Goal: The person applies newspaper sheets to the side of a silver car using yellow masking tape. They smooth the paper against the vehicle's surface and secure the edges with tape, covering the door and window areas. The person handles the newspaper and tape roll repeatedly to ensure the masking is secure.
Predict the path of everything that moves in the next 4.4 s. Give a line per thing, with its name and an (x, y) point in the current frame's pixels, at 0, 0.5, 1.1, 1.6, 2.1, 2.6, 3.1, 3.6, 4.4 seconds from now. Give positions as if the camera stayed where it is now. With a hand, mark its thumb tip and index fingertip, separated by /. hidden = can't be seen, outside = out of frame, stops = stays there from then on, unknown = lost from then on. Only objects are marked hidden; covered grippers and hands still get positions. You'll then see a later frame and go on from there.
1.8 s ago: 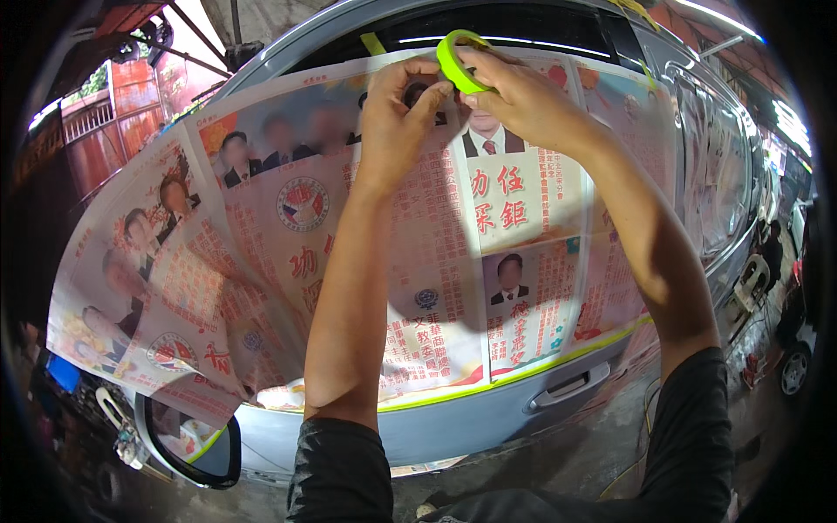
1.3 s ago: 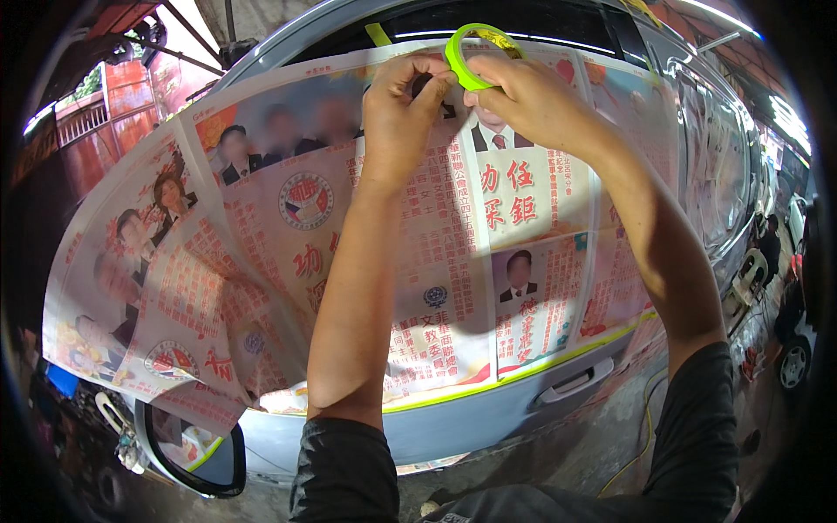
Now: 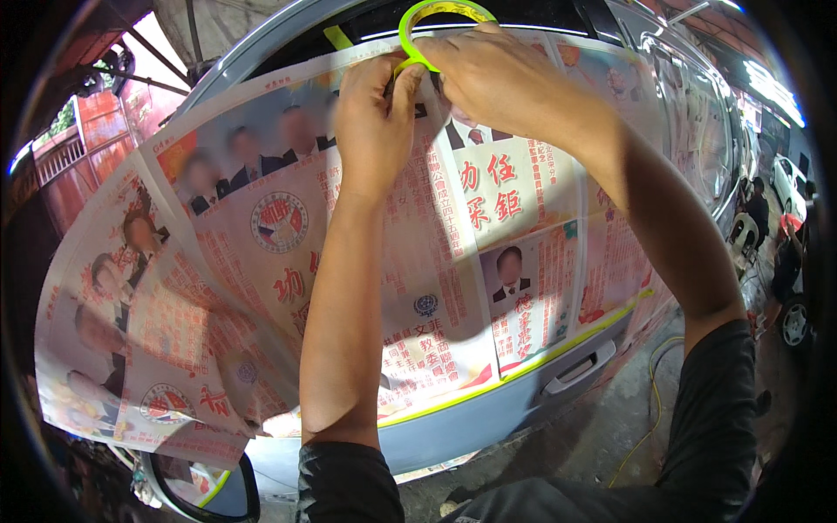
yellow masking tape roll: (442, 29) (475, 4) hidden hidden (554, 147) (551, 420) (550, 422) (548, 425) (551, 386)
short piece of yellow tape: hidden (411, 49) (409, 27) (410, 26) (407, 45) stops
left hand: (419, 72)/(409, 72) (401, 67)/(402, 64) (423, 82)/(421, 58) (425, 82)/(420, 56) (402, 153)/(394, 118) (537, 439)/(534, 426) (504, 427)/(499, 401) (502, 428)/(499, 390) (528, 406)/(528, 398)
right hand: (451, 75)/(421, 52) (457, 41)/(442, 15) (414, 22)/(422, 12) (420, 15)/outside (536, 233)/(517, 178) (547, 450)/(548, 436) (546, 451)/(546, 434) (545, 452)/(544, 436) (539, 418)/(542, 402)

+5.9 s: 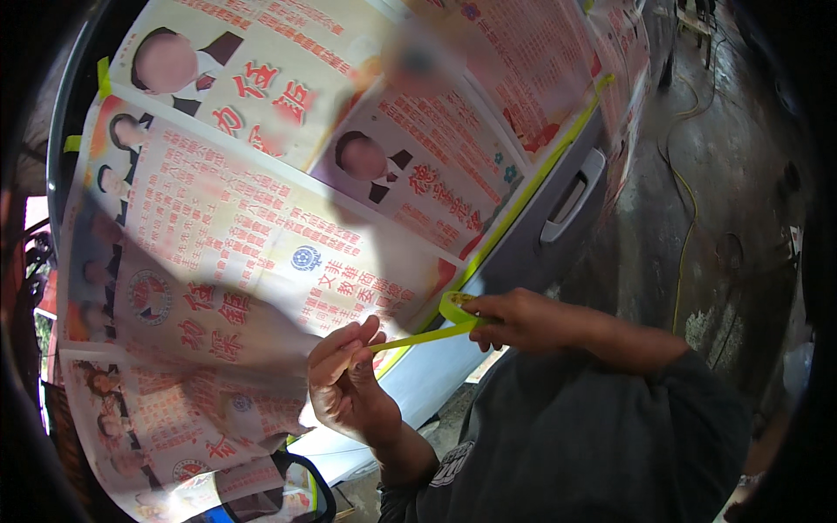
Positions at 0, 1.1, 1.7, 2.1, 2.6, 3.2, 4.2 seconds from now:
yellow masking tape roll: (462, 310) (490, 291) (485, 286) (502, 284) (506, 288) (426, 304) (453, 373)
strip of yellow tape: (412, 339) (421, 241) (414, 240) (413, 236) stops
left hand: (358, 351)/(353, 347) (398, 237)/(379, 223) (399, 228)/(354, 210) (386, 217)/(343, 212) (426, 242)/(365, 209) (423, 346)/(405, 333) (460, 404)/(446, 398)
right hand: (475, 336)/(463, 315) (456, 260)/(468, 261) (444, 254)/(463, 256) (458, 256)/(478, 257) (490, 274)/(497, 272) (454, 338)/(438, 329) (486, 391)/(465, 386)

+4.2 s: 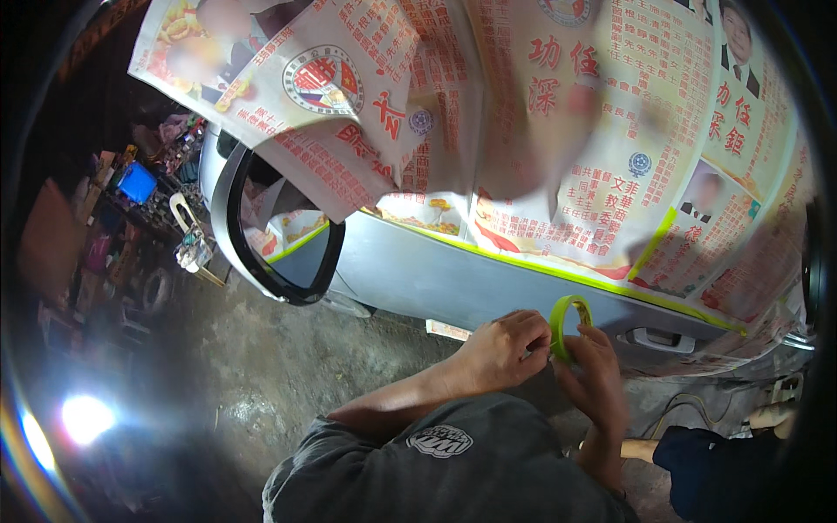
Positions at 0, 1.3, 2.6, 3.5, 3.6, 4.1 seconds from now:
yellow masking tape roll: (570, 328) (423, 186) (337, 103) (344, 93) stops
newspaper sheet with row of portraits: (504, 78) (495, 61) (485, 68) (494, 53) stops
left hand: (542, 351)/(543, 336) (225, 86)/(188, 61) (248, 131)/(258, 124) (261, 115)/(265, 85) (259, 117)/(257, 79) (255, 114)/(262, 105)
right hand: (562, 364)/(564, 345) (357, 235)/(339, 190) (288, 146)/(281, 125) (287, 133)/(295, 121) (283, 130)/(292, 118) (281, 136)/(292, 124)

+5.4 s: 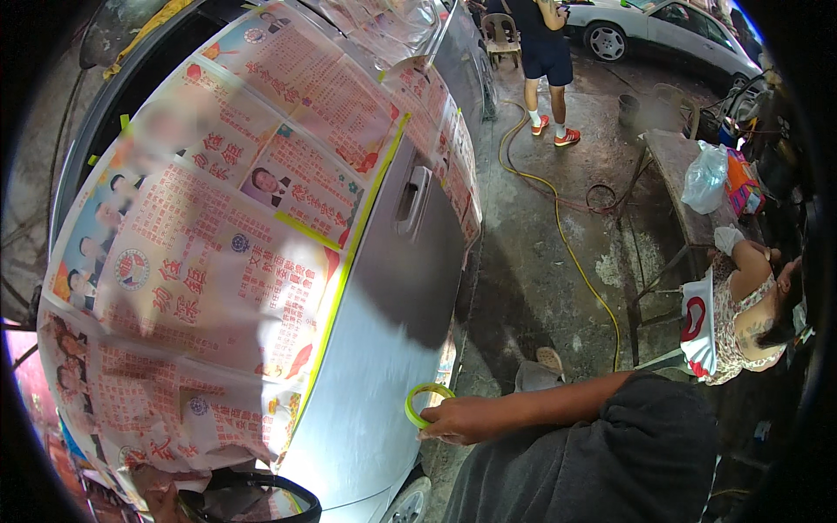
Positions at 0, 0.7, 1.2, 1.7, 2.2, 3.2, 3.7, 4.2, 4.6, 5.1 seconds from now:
yellow masking tape roll: (430, 405) (481, 343) (509, 332) (526, 306) (529, 310) (529, 301) (519, 278) (488, 236) (454, 225) (434, 209)
left hand: (178, 505)/(172, 485) (178, 508)/(167, 496) (506, 352)/(482, 341) (525, 335)/(513, 323) (528, 339)/(522, 337) (529, 330)/(526, 331) (513, 304)/(508, 299) (408, 203)/(407, 194) (377, 179)/(384, 170) (382, 172)/(385, 167)
right hand: (442, 439)/(421, 437) (501, 378)/(463, 373) (530, 356)/(511, 349) (534, 328)/(526, 320) (545, 333)/(535, 323) (543, 316)/(533, 309) (531, 294)/(517, 287) (493, 251)/(481, 242) (457, 239)/(448, 229) (436, 217)/(428, 208)

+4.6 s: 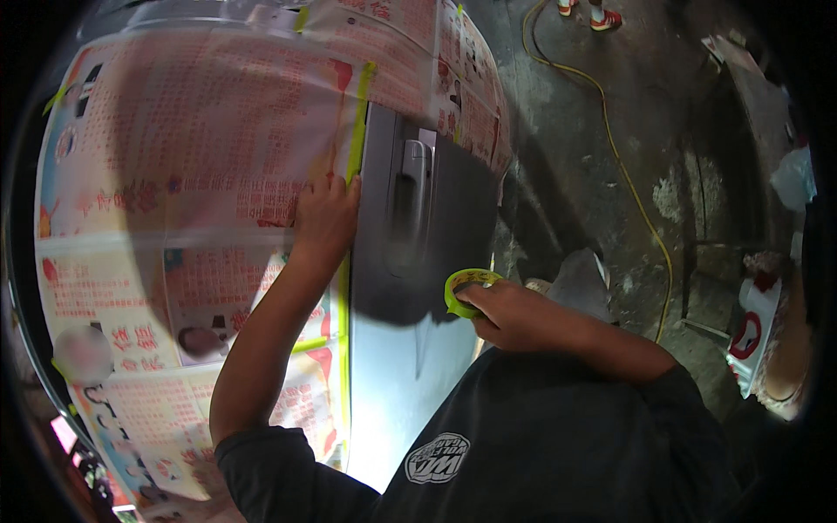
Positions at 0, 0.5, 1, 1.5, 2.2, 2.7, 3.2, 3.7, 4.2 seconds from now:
yellow masking tape roll: (473, 292) (441, 256) (404, 177) (364, 179) (565, 226) (570, 242) (517, 322) (463, 293) (485, 312)
left hand: (346, 204)/(354, 181) (350, 194)/(353, 182) (378, 179)/(378, 164) (304, 171)/(300, 168) (535, 314)/(531, 313) (581, 332)/(581, 328) (515, 333)/(511, 323) (472, 314)/(458, 309) (472, 322)/(451, 305)
right hand: (478, 321)/(465, 298) (445, 281)/(432, 252) (395, 206)/(393, 171) (377, 238)/(357, 194) (581, 263)/(572, 262) (595, 269)/(592, 269) (530, 329)/(507, 328) (495, 293)/(469, 316) (507, 304)/(495, 332)

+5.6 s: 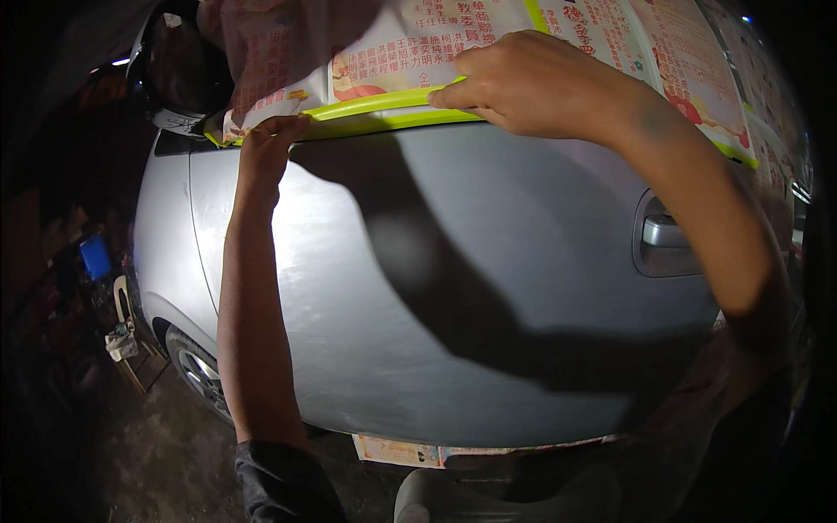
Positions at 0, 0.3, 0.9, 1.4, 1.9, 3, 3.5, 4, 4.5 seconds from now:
left hand: (305, 117)/(304, 120) (312, 129)/(309, 132) (315, 136)/(309, 139) (319, 136)/(310, 140) (318, 131)/(286, 93) (358, 135)/(331, 65) (416, 113)/(385, 45) (405, 124)/(378, 47) (403, 127)/(376, 52)
right hand: (476, 107)/(444, 105) (477, 111)/(447, 118) (476, 115)/(449, 127) (476, 117)/(451, 130) (470, 113)/(442, 129) (467, 118)/(450, 122) (459, 112)/(459, 115) (571, 127)/(540, 118) (571, 129)/(556, 115)

